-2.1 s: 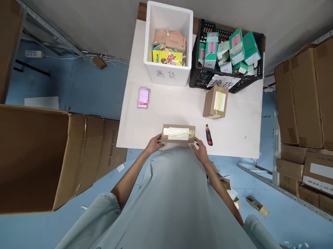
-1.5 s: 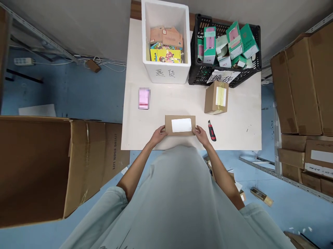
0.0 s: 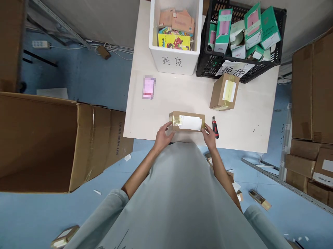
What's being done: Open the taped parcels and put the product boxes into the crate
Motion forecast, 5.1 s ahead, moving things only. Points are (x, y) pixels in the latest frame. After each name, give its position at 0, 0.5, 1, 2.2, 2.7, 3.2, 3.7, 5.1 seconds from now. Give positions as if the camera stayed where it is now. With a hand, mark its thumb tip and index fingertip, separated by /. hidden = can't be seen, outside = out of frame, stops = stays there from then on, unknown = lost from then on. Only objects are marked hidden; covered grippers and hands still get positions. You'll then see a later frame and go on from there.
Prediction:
long taped cardboard parcel: (187, 122) (192, 121) (178, 121) (183, 129) (187, 128) stops
red and black utility knife: (215, 127) (215, 127) (215, 127) (215, 127) (215, 127) (215, 127) (215, 127) (206, 126)
cardboard parcel with yellow tape: (225, 92) (225, 92) (225, 92) (225, 92) (225, 92) (225, 93) (220, 94) (208, 87)
left hand: (174, 131)/(172, 121) (187, 136)/(189, 123) (164, 125)/(165, 120) (169, 133)/(165, 131) (171, 128)/(169, 126) (200, 110)/(198, 102) (215, 111)/(215, 104) (175, 127)/(176, 122)
right hand: (202, 128)/(203, 122) (207, 127)/(209, 122) (192, 127)/(192, 120) (199, 133)/(198, 135) (202, 129)/(202, 132) (227, 108)/(229, 107) unknown

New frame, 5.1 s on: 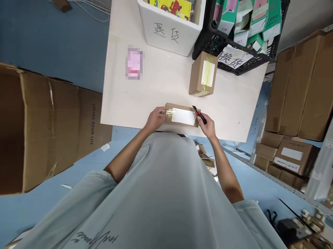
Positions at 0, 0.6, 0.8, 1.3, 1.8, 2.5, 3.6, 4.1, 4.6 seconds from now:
long taped cardboard parcel: (182, 116) (180, 114) (180, 114) (179, 115) (182, 115) (186, 116) (176, 116) (166, 115) hidden
red and black utility knife: (200, 116) (178, 115) (176, 115) (178, 116) (187, 117) (208, 120) (193, 120) (179, 121) (173, 118)
left hand: (167, 115)/(169, 110) (167, 116)/(170, 110) (168, 117)/(170, 110) (167, 117)/(171, 110) (168, 117)/(170, 110) (170, 115)/(170, 109) (158, 113)/(157, 107) (147, 115)/(147, 109) unknown
right hand: (198, 117)/(196, 113) (180, 118)/(177, 113) (182, 118)/(177, 112) (186, 119)/(181, 114) (196, 120)/(190, 116) (213, 122)/(208, 119) (196, 122)/(190, 118) (182, 122)/(176, 117) (175, 120)/(172, 115)

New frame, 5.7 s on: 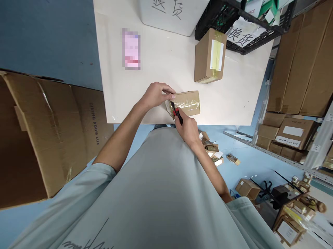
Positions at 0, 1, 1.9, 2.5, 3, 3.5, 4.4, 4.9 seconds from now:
red and black utility knife: (177, 113) (171, 113) (205, 110) (202, 107) (201, 109) (200, 109) (200, 108) (201, 114)
left hand: (176, 97)/(176, 95) (174, 95)/(175, 94) (197, 103)/(200, 101) (198, 105)/(198, 101) (197, 104)/(197, 101) stops
right hand: (178, 117)/(176, 108) (176, 126)/(174, 116) (206, 114)/(206, 105) (204, 111)/(202, 103) (205, 117)/(202, 106) (202, 118)/(200, 107) (204, 117)/(201, 108) (205, 125)/(202, 112)

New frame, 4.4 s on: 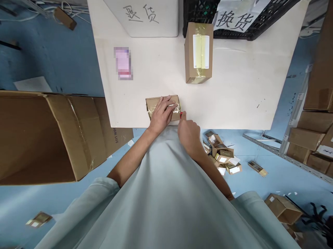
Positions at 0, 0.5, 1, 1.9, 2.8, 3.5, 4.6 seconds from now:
long taped cardboard parcel: (163, 109) (162, 110) (157, 110) (139, 113) (179, 110) (181, 110) (186, 108)
red and black utility knife: (182, 114) (182, 121) (182, 122) (182, 112) (178, 112) (180, 110) (209, 110)
left hand: (174, 110)/(177, 106) (172, 111)/(177, 107) (171, 110)/(176, 106) (139, 119)/(131, 106) (168, 111)/(169, 105) stops
right hand: (184, 125)/(185, 113) (185, 133)/(185, 118) (182, 128)/(185, 118) (179, 107)/(180, 111) (176, 115)/(180, 112) (187, 111)/(185, 111) (209, 110)/(206, 109)

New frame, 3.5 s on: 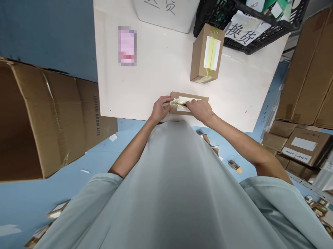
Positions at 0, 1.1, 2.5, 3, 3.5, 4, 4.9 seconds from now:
long taped cardboard parcel: (189, 104) (193, 103) (173, 102) (172, 103) (172, 103) (172, 106) (174, 106)
red and black utility knife: (185, 105) (209, 109) (192, 107) (168, 114) (164, 110) (161, 118) (163, 120)
left hand: (174, 105)/(173, 99) (174, 104)/(171, 99) (155, 99)/(157, 95) (166, 96)/(165, 94) (165, 95)/(164, 94) (163, 98)/(165, 96) (163, 98)/(166, 98)
right hand: (193, 107)/(189, 107) (209, 110)/(206, 108) (192, 106)/(189, 104) (166, 117)/(166, 111) (161, 111)/(161, 108) (161, 123)/(165, 120) (165, 128)/(167, 121)

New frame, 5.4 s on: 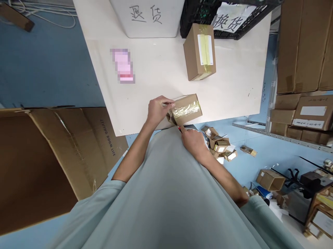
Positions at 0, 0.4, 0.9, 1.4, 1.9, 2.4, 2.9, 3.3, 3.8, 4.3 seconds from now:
long taped cardboard parcel: (185, 110) (185, 107) (183, 103) (182, 105) (184, 105) (185, 106) (186, 106) (185, 106) (186, 106) (181, 110)
red and black utility knife: (179, 127) (204, 117) (204, 107) (201, 105) (204, 115) (205, 115) (205, 112) (216, 111) (218, 99) (218, 102)
left hand: (173, 104)/(175, 104) (181, 103)/(184, 99) (195, 106)/(198, 103) (195, 107)/(199, 105) (195, 108)/(198, 106) (194, 110)/(198, 107) (194, 111)/(197, 107) (193, 111)/(195, 107) (182, 112)/(167, 103) (174, 112)/(158, 108)
right hand: (185, 133)/(182, 127) (202, 120)/(202, 114) (203, 108)/(202, 104) (203, 110)/(202, 107) (204, 118)/(204, 112) (206, 119)/(204, 112) (205, 117)/(203, 110) (214, 113)/(212, 108) (216, 105)/(218, 96) (195, 102)/(191, 100)

